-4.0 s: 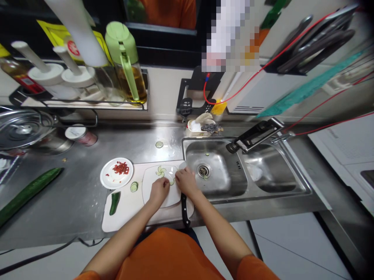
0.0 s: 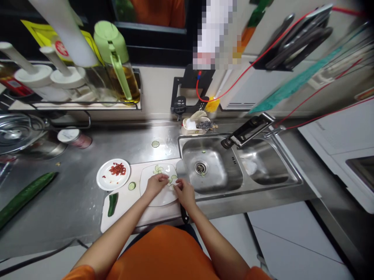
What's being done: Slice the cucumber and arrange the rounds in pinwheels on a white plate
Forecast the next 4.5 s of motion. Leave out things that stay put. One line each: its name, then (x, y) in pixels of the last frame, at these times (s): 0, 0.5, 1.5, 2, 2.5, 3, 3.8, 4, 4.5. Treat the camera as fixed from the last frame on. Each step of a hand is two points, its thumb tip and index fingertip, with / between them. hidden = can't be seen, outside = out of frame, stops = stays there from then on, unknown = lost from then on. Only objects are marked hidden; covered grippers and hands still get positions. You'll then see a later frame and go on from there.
thin cucumber slice: hidden hidden hidden hidden hidden (132, 185) (132, 185) (133, 186) (154, 188)
left hand: (169, 180)/(168, 178) (169, 175)/(171, 174) (170, 174)/(170, 175) (168, 179)/(170, 180) (168, 179)/(170, 180) (129, 188)/(130, 186) (127, 187)/(129, 186) (130, 186)/(131, 184) (153, 187)/(153, 187)
right hand: (176, 185)/(175, 183) (176, 181)/(175, 181) (176, 180)/(175, 181) (175, 186)/(174, 185) (176, 186)/(175, 185) (173, 189)/(172, 190) (168, 190)/(167, 190) (166, 189)/(163, 188) (157, 186)/(155, 187)

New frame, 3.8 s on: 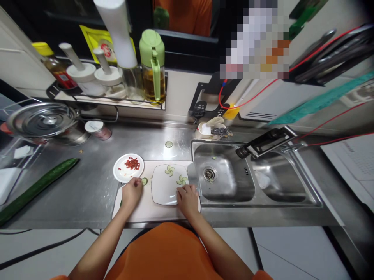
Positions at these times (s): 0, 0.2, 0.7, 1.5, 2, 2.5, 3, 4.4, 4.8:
thin cucumber slice: (144, 181) (145, 182) (166, 187) (170, 193) (171, 196) (170, 198) stops
left hand: (140, 182)/(141, 182) (143, 182)/(144, 180) (166, 186)/(165, 186) (169, 188)/(169, 184) (165, 193)/(168, 193) (165, 191)/(167, 190) (163, 198)/(171, 194) (142, 184)/(142, 183) (142, 183)/(141, 183)
right hand: (179, 191)/(177, 191) (177, 190)/(174, 189) (169, 186)/(167, 186) (174, 191)/(172, 193) (175, 196)/(173, 198) (175, 196)/(175, 197) (175, 207)/(169, 202) (176, 203)/(171, 200) (175, 202)/(172, 200)

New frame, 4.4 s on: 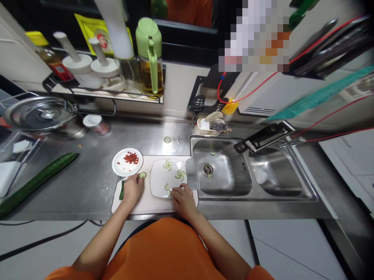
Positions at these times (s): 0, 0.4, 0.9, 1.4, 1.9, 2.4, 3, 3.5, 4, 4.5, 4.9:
thin cucumber slice: (143, 176) (143, 176) (164, 181) (166, 184) (168, 187) stops
left hand: (141, 177)/(141, 177) (141, 177)/(140, 176) (161, 182)/(160, 182) (165, 179)/(167, 183) (164, 187)/(164, 184) (163, 190)/(165, 190) (163, 191)/(166, 191) (162, 191)/(166, 192) (163, 191)/(166, 192) (138, 179)/(138, 178) (141, 177)/(141, 174)
right hand: (174, 196)/(170, 193) (174, 195)/(170, 193) (167, 180)/(165, 176) (168, 183)/(167, 184) (173, 184)/(171, 184) (172, 185)/(171, 186) (172, 184)/(171, 186) (171, 184)/(170, 187) (171, 184)/(171, 187) (175, 186)/(174, 189) (174, 188)/(174, 190)

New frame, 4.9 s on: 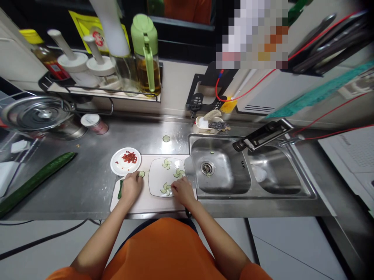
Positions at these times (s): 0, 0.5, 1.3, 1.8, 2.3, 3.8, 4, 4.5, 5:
thin cucumber slice: (141, 174) (145, 175) (159, 177) (158, 176) stops
left hand: (140, 176)/(140, 173) (142, 176)/(142, 175) (158, 173)/(160, 178) (156, 177)/(156, 172) (150, 177)/(151, 176) (150, 176)/(150, 174) (150, 176)/(150, 174) (139, 176)/(138, 174) (140, 176)/(139, 174)
right hand: (173, 186)/(173, 189) (171, 185)/(170, 187) (162, 175)/(160, 176) (162, 175)/(160, 175) (159, 173)/(158, 174) (161, 178)/(159, 177) (161, 178)/(159, 177) (163, 177)/(161, 177) (164, 181)/(162, 181)

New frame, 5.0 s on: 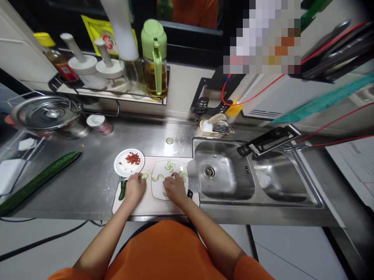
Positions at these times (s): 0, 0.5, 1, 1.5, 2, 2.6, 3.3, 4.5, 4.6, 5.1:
thin cucumber slice: (144, 176) (146, 177) (155, 177) stops
left hand: (142, 178)/(142, 176) (144, 178)/(144, 178) (154, 177)/(153, 177) (155, 177)/(155, 175) (155, 175)/(155, 173) (155, 174)/(157, 173) (155, 174)/(157, 174) (133, 171)/(134, 171) (130, 168)/(130, 168) (130, 165)/(131, 164)
right hand: (166, 184)/(164, 184) (163, 181)/(161, 180) (158, 177)/(157, 178) (159, 179)/(158, 180) (163, 179)/(161, 180) (163, 179)/(161, 179) (162, 178)/(161, 179) (171, 184)/(168, 185) stops

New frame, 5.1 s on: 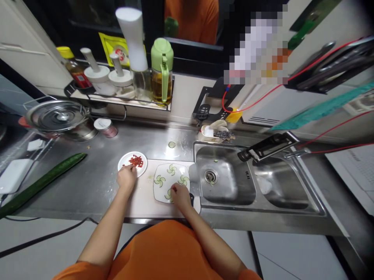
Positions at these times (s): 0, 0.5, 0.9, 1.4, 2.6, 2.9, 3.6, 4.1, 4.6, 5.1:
small red chili piece: (133, 166) (157, 181) (161, 182) stops
left hand: (134, 167)/(134, 166) (155, 180)/(156, 180) (158, 183)/(159, 184) stops
right hand: (174, 190)/(171, 190) (172, 185)/(169, 187) (164, 181)/(163, 183) stops

